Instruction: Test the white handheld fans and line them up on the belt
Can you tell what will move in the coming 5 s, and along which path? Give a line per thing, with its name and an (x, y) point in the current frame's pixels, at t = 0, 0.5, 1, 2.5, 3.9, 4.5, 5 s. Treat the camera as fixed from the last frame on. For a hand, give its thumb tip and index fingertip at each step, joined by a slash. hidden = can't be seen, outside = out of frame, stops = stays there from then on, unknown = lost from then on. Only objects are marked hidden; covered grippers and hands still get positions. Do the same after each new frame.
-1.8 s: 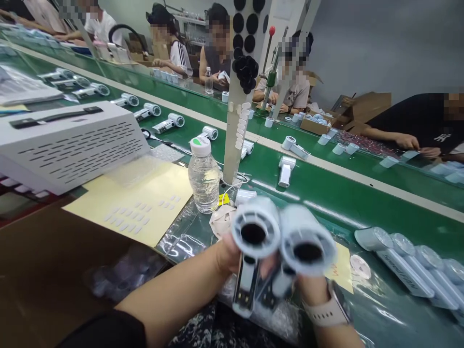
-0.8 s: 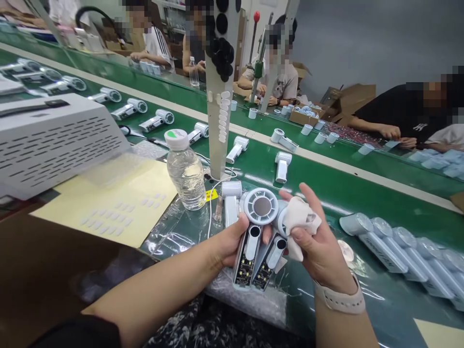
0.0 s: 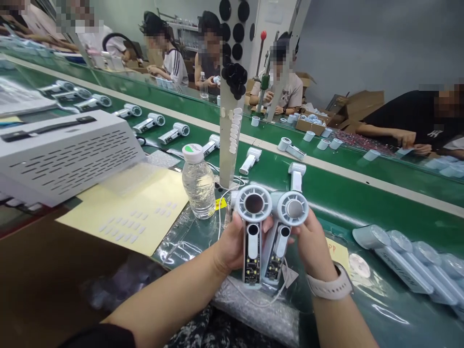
white handheld fan: (253, 230) (284, 228) (282, 230) (282, 234) (337, 255) (323, 245) (341, 262)
white handheld fan: (284, 232) (343, 259) (323, 258) (325, 266) (400, 300) (377, 299) (379, 295)
left hand: (241, 219)/(270, 238) (287, 236)/(289, 232) (294, 258)/(288, 241) (295, 250)/(288, 241) (345, 259)/(342, 241) (324, 240)/(329, 246) (342, 268)/(326, 249)

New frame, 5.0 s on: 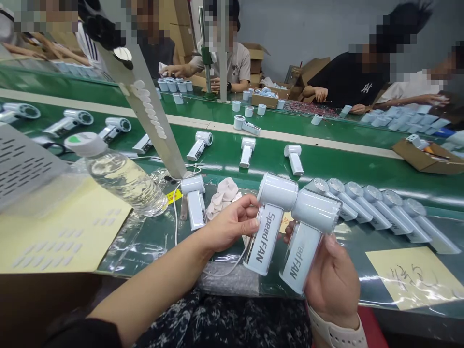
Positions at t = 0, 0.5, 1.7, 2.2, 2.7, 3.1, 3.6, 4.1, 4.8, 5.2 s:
white handheld fan: (269, 220) (270, 222) (144, 243) (150, 220) (102, 187) (243, 204) (285, 189) (286, 194) stops
white handheld fan: (307, 237) (304, 238) hidden (393, 265) (408, 235) (256, 226) (300, 185) (310, 196) stops
white handheld fan: (294, 159) (294, 159) (294, 159) (294, 159) (294, 159) (294, 159) (294, 159) (302, 149) (193, 133) hidden
white handheld fan: (247, 152) (247, 152) (247, 152) (247, 152) (247, 152) (247, 152) (247, 152) (247, 152) (213, 177) (214, 188)
left hand: (262, 226)/(263, 213) (264, 227)/(264, 214) (213, 235)/(212, 214) (196, 227)/(185, 206) (114, 222)/(163, 159) (244, 210)/(249, 181) (256, 219)/(257, 202) (257, 220)/(259, 212) (221, 176)/(240, 186) (234, 201)/(239, 184)
right hand: (324, 228)/(310, 216) (313, 227)/(303, 213) unknown

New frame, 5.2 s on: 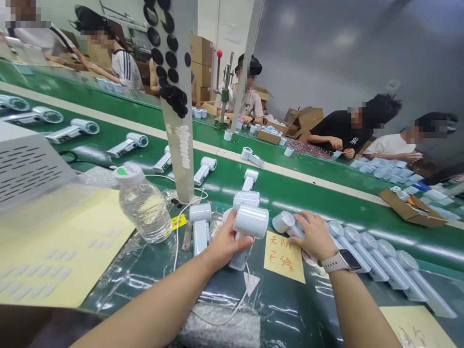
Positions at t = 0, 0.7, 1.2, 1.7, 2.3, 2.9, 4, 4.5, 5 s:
white handheld fan: (245, 203) (239, 210) (237, 214) (239, 218) (246, 223) (233, 294) hidden (231, 280) (231, 280)
white handheld fan: (246, 232) (222, 215) (221, 219) (218, 224) (225, 230) (216, 297) (231, 291) (223, 294) (221, 304)
white charging cable: (214, 324) outside outside outside outside outside stops
left hand: (253, 241)/(252, 220) (199, 205)/(232, 216) (199, 212)/(234, 224) (193, 210)/(230, 227) (202, 212)/(240, 224) (227, 278)/(238, 269) (214, 320)/(210, 335) (201, 306)/(205, 308) (29, 230)/(42, 221)
right hand: (293, 238)/(293, 216) (235, 268)/(230, 273) (237, 264)/(234, 284) (245, 262)/(244, 286) (255, 268)/(250, 285) (258, 277)/(258, 268) (245, 282)/(225, 285) (224, 302)/(217, 280) (221, 308)/(212, 315)

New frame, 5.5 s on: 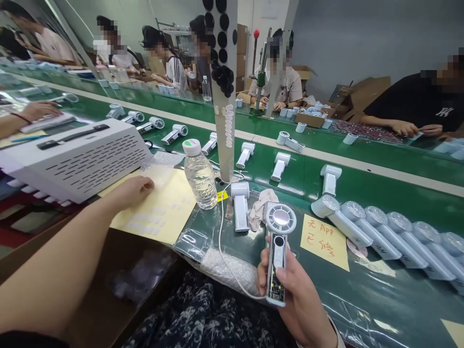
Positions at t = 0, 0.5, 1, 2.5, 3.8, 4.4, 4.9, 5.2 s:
white handheld fan: (278, 249) (291, 253) (246, 256) (149, 251) hidden hidden hidden hidden
white handheld fan: (330, 180) (330, 180) (330, 180) (330, 180) (302, 188) (222, 225) (157, 188) (163, 177)
white handheld fan: (280, 165) (280, 165) (280, 165) (280, 165) (306, 171) (238, 208) (173, 182) (162, 179)
clear plastic water bottle: (200, 176) (200, 176) (200, 176) (200, 176) (214, 164) (216, 160) stops
bubble wrap bag: (161, 171) (167, 188) (202, 230) (152, 250) hidden hidden hidden hidden
left hand: (151, 184)/(151, 188) (176, 194)/(169, 203) (235, 226)/(234, 223) unknown
right hand: (277, 263)/(267, 248) (289, 270)/(280, 250) (253, 283)/(254, 244) (242, 208)/(231, 188) (312, 206)/(308, 202) (222, 260)/(227, 234) (254, 244)/(252, 233) (263, 244)/(275, 221)

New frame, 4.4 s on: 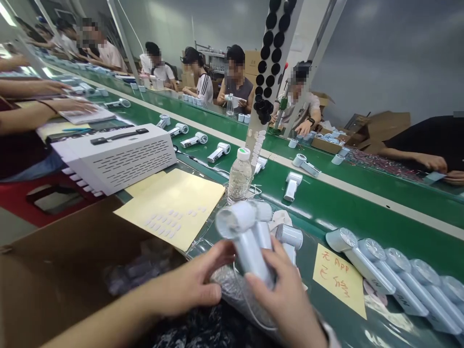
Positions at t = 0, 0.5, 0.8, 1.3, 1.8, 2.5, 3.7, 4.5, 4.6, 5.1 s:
white handheld fan: (289, 244) (289, 244) (288, 251) (298, 237) (277, 220) (289, 231) (278, 243) (305, 277) (283, 242) (302, 262)
white handheld fan: (243, 242) (185, 195) (188, 184) (183, 188) stops
white handheld fan: (261, 227) (199, 190) (188, 186) (173, 180) stops
white handheld fan: (292, 186) (292, 186) (292, 186) (292, 186) (306, 187) (317, 229) (310, 241) (354, 267) (364, 282) (370, 290)
white charging cable: (257, 321) (257, 321) (257, 321) (257, 321) (257, 321) (265, 344) (263, 345) (260, 237) stops
left hand: (223, 270)/(241, 246) (200, 188)/(197, 200) (208, 185)/(199, 179) (302, 231)/(283, 211) (277, 206)/(293, 218) (269, 219)/(295, 231) (251, 228)/(280, 247) (287, 273)/(291, 254) (279, 246)/(286, 253) (304, 295)/(294, 269)
right hand: (241, 279)/(245, 252) (271, 267)/(268, 255) (276, 268)/(290, 246) (298, 256)/(296, 239) (301, 201)/(298, 199) (293, 288)/(289, 284) (293, 284)/(282, 316) (307, 293)/(302, 262) (313, 293)/(310, 267) (326, 300)/(315, 281)

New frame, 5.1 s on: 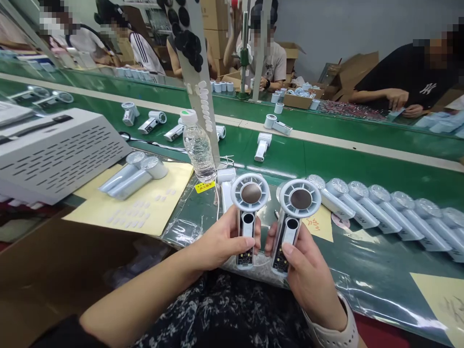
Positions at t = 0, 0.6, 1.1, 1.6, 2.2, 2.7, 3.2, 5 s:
white handheld fan: (248, 215) (243, 217) (240, 220) (244, 221) (258, 222) (256, 227) (265, 232) (252, 257)
white handheld fan: (294, 220) (283, 223) (283, 227) (286, 228) (290, 231) (295, 244) (300, 241) (326, 270)
left hand: (258, 244)/(254, 224) (252, 243)/(250, 225) (251, 236)/(248, 225) (255, 238)/(253, 225) (255, 232)/(256, 216) (254, 231)/(265, 218) (263, 239)/(258, 227) (259, 291)/(263, 246)
right hand: (284, 241)/(277, 228) (276, 239)/(270, 229) (279, 235)/(269, 231) (284, 234)/(273, 230) (302, 226)/(283, 221) (308, 233)/(289, 234) (308, 232)/(301, 216) (291, 255)/(290, 236)

